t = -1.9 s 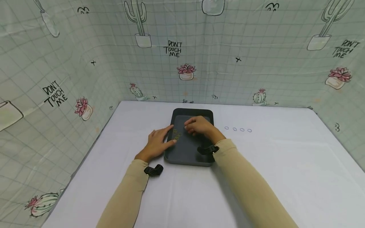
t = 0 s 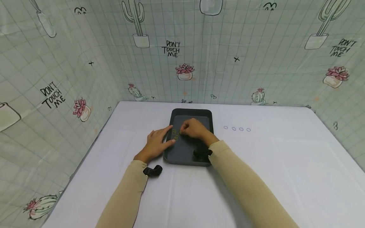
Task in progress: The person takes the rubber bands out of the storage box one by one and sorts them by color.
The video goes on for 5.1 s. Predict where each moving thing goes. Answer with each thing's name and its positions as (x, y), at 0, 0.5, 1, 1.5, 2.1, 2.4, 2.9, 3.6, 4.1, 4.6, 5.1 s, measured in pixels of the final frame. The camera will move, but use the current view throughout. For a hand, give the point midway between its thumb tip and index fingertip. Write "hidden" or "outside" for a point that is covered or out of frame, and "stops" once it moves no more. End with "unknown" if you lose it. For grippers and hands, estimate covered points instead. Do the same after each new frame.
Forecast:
yellow rubber band: (181, 133) (186, 122) (206, 120) (220, 122) (225, 126) (226, 128) (226, 131) stops
right hand: (183, 131) (188, 122) (206, 119) (221, 120) (226, 122) (227, 124) (227, 128) (227, 131) stops

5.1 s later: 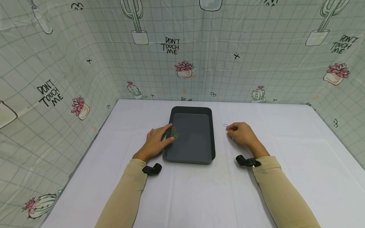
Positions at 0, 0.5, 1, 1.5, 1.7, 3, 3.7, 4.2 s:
right hand: (228, 131) (228, 131) (231, 127) (234, 123) (233, 121) (196, 117) (184, 125) (181, 129)

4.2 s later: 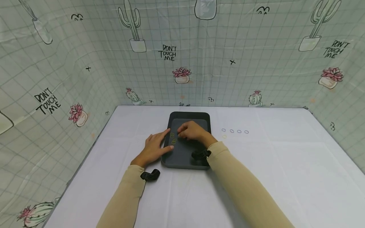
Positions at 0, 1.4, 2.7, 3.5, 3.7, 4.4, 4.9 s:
yellow rubber band: hidden (175, 138) (192, 122) (209, 124) (213, 125) (224, 129) (227, 130)
right hand: (180, 133) (178, 138) (193, 121) (211, 123) (215, 123) (225, 126) (229, 127)

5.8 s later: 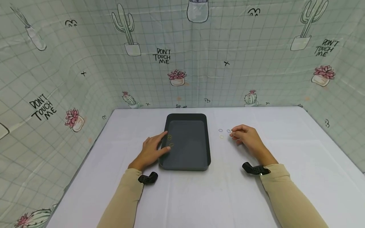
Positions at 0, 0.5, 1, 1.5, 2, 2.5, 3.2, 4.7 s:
right hand: (232, 131) (233, 131) (232, 131) (230, 133) (230, 133) (232, 133) (234, 130) (201, 122)

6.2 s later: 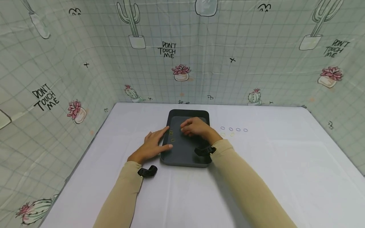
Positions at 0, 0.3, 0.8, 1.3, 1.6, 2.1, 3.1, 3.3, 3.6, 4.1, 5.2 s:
yellow rubber band: (173, 140) (173, 140) (173, 139) (174, 138) (177, 136) (182, 130) (191, 126) (193, 125) (196, 125) (204, 124) (223, 124)
right hand: (182, 128) (177, 134) (175, 137) (176, 137) (179, 136) (183, 128) (193, 124) (194, 123) (197, 123) (206, 123) (224, 122)

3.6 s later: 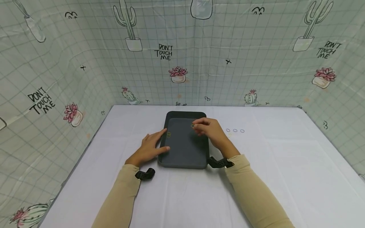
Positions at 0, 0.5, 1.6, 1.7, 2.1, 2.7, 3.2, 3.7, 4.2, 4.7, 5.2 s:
yellow rubber band: (193, 126) (201, 125) (219, 125) (221, 125) (225, 125) (231, 126) (236, 127) (236, 129) (239, 132) (238, 133) (237, 135)
right hand: (195, 124) (203, 124) (221, 123) (222, 123) (226, 123) (232, 124) (236, 125) (237, 127) (240, 129) (239, 132) (238, 133)

